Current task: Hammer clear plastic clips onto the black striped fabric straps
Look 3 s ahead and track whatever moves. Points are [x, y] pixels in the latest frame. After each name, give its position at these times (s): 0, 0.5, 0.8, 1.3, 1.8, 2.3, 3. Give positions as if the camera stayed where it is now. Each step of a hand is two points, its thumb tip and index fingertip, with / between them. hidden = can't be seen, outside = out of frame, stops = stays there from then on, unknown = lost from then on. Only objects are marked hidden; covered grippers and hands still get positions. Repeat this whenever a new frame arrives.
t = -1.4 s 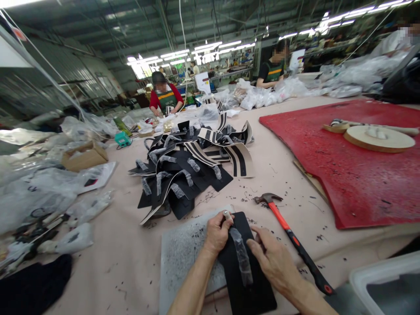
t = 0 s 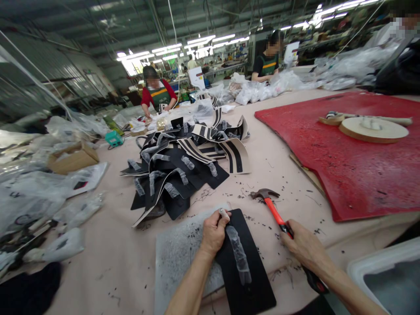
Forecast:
claw hammer with orange and black handle: [286, 231] [285, 232] [277, 232] [280, 235] [284, 219] stops
small white-wrapped metal punch: [224, 214] [227, 218] [227, 218] [228, 221] [228, 216] [227, 219] [206, 212]
black striped fabric panel with wrapped handle: [242, 259] [242, 260] [241, 259] [241, 261] [238, 251] [233, 244] [239, 254]
left hand: [227, 216]/[230, 213] [228, 221]/[233, 218] [228, 221]/[233, 223] [229, 222]/[234, 222] [229, 222]/[233, 223] [229, 222]/[231, 223] [212, 210]/[213, 211]
right hand: [286, 232]/[288, 235] [277, 218]/[278, 228] [273, 230]/[279, 237] [271, 231]/[278, 239] [280, 221]/[284, 233] [237, 247]/[231, 228] [244, 233]/[246, 240]

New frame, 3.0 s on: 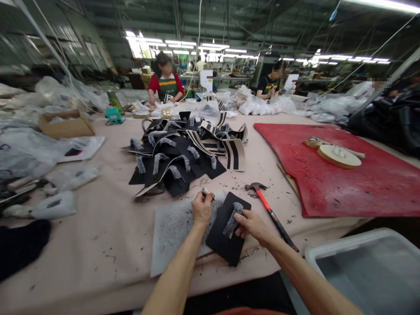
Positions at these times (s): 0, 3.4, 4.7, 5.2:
black striped fabric panel with wrapped handle: [233, 154] [236, 154] [225, 229] [226, 228]
right hand: [236, 212]/[236, 219] [236, 143]/[236, 145] [220, 213]/[220, 204] [220, 213]/[220, 208]

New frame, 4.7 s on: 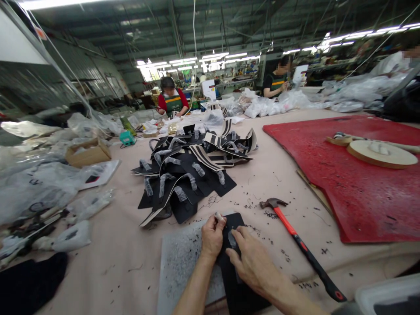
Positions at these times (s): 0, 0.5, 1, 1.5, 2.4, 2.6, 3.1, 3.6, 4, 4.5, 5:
claw hammer with orange and black handle: [299, 240] [299, 240] [299, 240] [298, 243] [275, 231] [285, 227] [297, 236] stops
small white-wrapped metal punch: [219, 218] [222, 216] [225, 218] [228, 218] [229, 220] [229, 220] [224, 218] [205, 206] [223, 215] [226, 215] [227, 217]
black striped fabric panel with wrapped handle: [241, 264] [242, 260] [243, 260] [242, 265] [240, 262] [240, 261] [242, 262] [257, 261] [247, 264] stops
left hand: [224, 218]/[225, 218] [226, 217]/[227, 215] [229, 220]/[230, 218] [229, 221]/[234, 219] [230, 224]/[234, 226] [229, 224]/[234, 223] [228, 221]/[228, 221] [210, 206]/[209, 206] [229, 216]/[228, 217] [230, 218]/[230, 217] [231, 220]/[233, 219]
right hand: [232, 245]/[231, 232] [232, 244]/[232, 236] [242, 241]/[237, 234] [289, 235]/[292, 237] [267, 232]/[272, 239] [280, 223]/[284, 232] [247, 266]/[236, 263] [250, 237]/[249, 228] [234, 245]/[235, 235] [233, 243]/[234, 240] [244, 238]/[240, 236]

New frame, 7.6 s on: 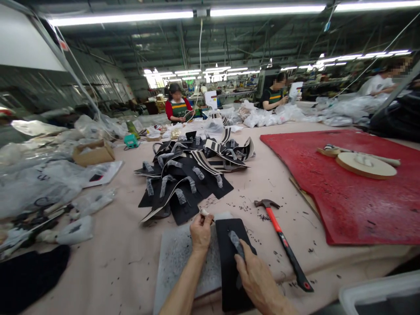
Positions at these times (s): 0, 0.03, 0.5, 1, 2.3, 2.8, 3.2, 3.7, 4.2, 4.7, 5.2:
claw hammer with orange and black handle: [282, 237] [282, 237] [282, 237] [282, 237] [282, 237] [282, 237] [282, 237] [281, 238] [279, 223] [288, 231] [283, 241]
small white-wrapped metal punch: [204, 213] [204, 214] [207, 220] hidden [203, 218] [220, 216] [222, 218] [225, 220] stops
black striped fabric panel with wrapped handle: [184, 205] [184, 205] [184, 205] [181, 208] [230, 259] [232, 262] [234, 263] stops
left hand: [211, 215]/[210, 218] [210, 216]/[210, 220] [210, 222]/[212, 224] [215, 217]/[217, 224] [207, 219]/[207, 219] [225, 216]/[225, 216] [226, 220]/[226, 218] [226, 225]/[230, 223] stops

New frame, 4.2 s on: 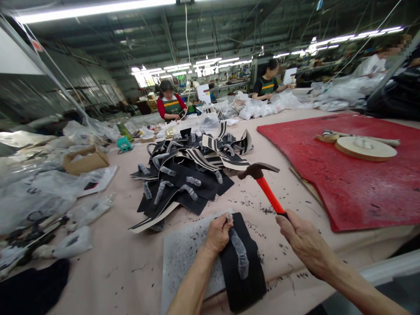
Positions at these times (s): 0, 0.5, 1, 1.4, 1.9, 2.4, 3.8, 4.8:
claw hammer with orange and black handle: [283, 217] [295, 226] [288, 234] [289, 231] [289, 231] [289, 231] [288, 232] [285, 243]
small white-wrapped metal punch: [230, 218] [230, 219] [230, 220] [224, 218] [200, 205] [223, 213] [230, 219] [233, 225]
black striped fabric panel with wrapped handle: [241, 261] [242, 258] [242, 259] [240, 260] [250, 245] [245, 258] [245, 265] [244, 265]
left hand: [230, 223]/[234, 223] [230, 224]/[234, 225] [230, 225]/[235, 223] [227, 218]/[227, 219] [204, 204]/[204, 205] [227, 214]/[227, 214] [232, 225]/[236, 224] [232, 226]/[237, 228]
right hand: [276, 220]/[281, 231] [284, 226]/[286, 233] [284, 230]/[286, 236] [248, 262]/[233, 259] [247, 230]/[249, 227] [235, 243]/[234, 245] [290, 236]/[290, 236] [278, 246]/[285, 252]

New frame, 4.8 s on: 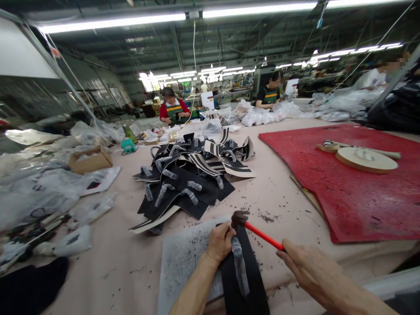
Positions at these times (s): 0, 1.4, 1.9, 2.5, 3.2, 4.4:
claw hammer with orange and black handle: [283, 249] [288, 241] stops
small white-wrapped metal punch: [232, 229] hidden hidden [208, 223] [215, 226] [226, 223]
black striped fabric panel with wrapped handle: [242, 271] [146, 271] hidden hidden hidden hidden
black striped fabric panel with wrapped handle: [231, 165] [231, 165] [230, 163] [236, 200] [245, 269] [243, 264]
right hand: [276, 252]/[283, 258] [181, 241]/[180, 233] [232, 178]/[232, 170] [242, 178]/[237, 180] [250, 235]/[248, 224] [235, 260]/[231, 252]

